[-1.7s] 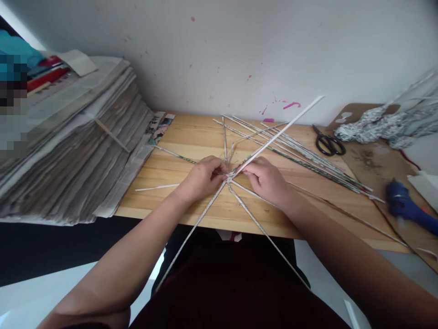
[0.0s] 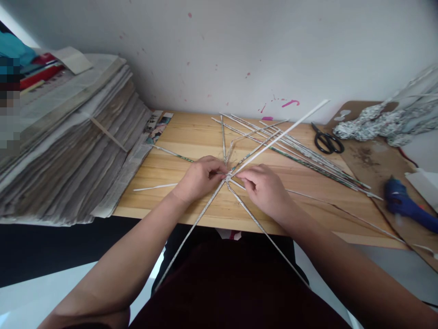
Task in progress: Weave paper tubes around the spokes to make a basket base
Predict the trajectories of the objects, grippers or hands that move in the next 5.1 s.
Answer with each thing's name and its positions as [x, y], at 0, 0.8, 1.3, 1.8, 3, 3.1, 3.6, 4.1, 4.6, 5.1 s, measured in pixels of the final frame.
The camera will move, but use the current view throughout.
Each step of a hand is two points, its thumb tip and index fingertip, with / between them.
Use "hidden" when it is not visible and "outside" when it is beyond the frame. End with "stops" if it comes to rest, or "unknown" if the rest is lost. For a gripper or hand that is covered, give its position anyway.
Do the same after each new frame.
left hand: [224, 175]/[228, 174] [224, 174]/[228, 175] [223, 174]/[228, 174] [223, 174]/[229, 175] [224, 174]/[228, 175] [224, 173]/[228, 175] [224, 174]/[228, 175] [220, 166]/[219, 169] [185, 151]/[187, 150] [185, 157]/[193, 153]
right hand: [246, 178]/[234, 179] [243, 183]/[228, 176] [240, 180]/[229, 177] [239, 179]/[230, 175] [253, 186]/[250, 187] [257, 186]/[255, 189] [255, 189]/[248, 185] [247, 190]/[245, 182] stops

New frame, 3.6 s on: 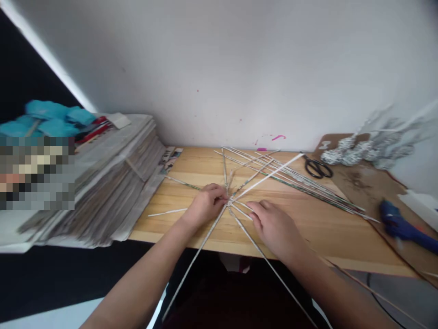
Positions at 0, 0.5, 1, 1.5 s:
left hand: [225, 199]/[229, 201] [221, 192]/[220, 195] [192, 180]/[194, 180] [192, 185]/[199, 182]

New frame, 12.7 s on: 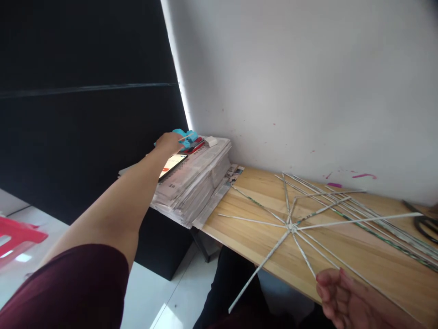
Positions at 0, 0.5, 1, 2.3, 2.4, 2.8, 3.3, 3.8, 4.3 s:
thin wooden stick: [179, 141] [222, 182] [296, 253] [281, 225] [281, 225] [281, 225] [280, 224] stops
blue paper flower: [175, 134] [165, 143] [165, 143] hidden hidden hidden hidden hidden hidden
right hand: [332, 267]/[322, 285] [327, 279]/[310, 264] [324, 262]/[317, 259] [310, 239]/[304, 240] [309, 239]/[304, 240] [309, 240]/[302, 239] [311, 237]/[298, 229] [305, 227]/[292, 224] [304, 230]/[291, 223]

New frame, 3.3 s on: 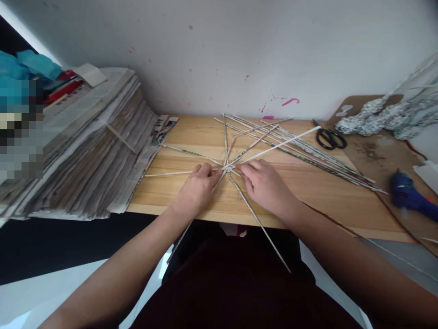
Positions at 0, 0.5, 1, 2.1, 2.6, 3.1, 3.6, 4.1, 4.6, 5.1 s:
right hand: [245, 174]/[235, 170] [241, 166]/[230, 167] [241, 169]/[231, 167] [238, 166]/[231, 166] [243, 170]/[230, 163] stops

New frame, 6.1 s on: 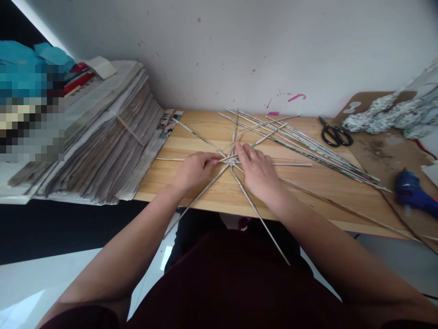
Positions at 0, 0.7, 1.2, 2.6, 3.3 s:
thin wooden stick: [222, 161] [222, 162] [223, 164] [218, 158] [2, 80]
left hand: [214, 162]/[221, 158] [214, 165]/[221, 161] [216, 169]/[222, 166] [205, 162]/[216, 156] outside

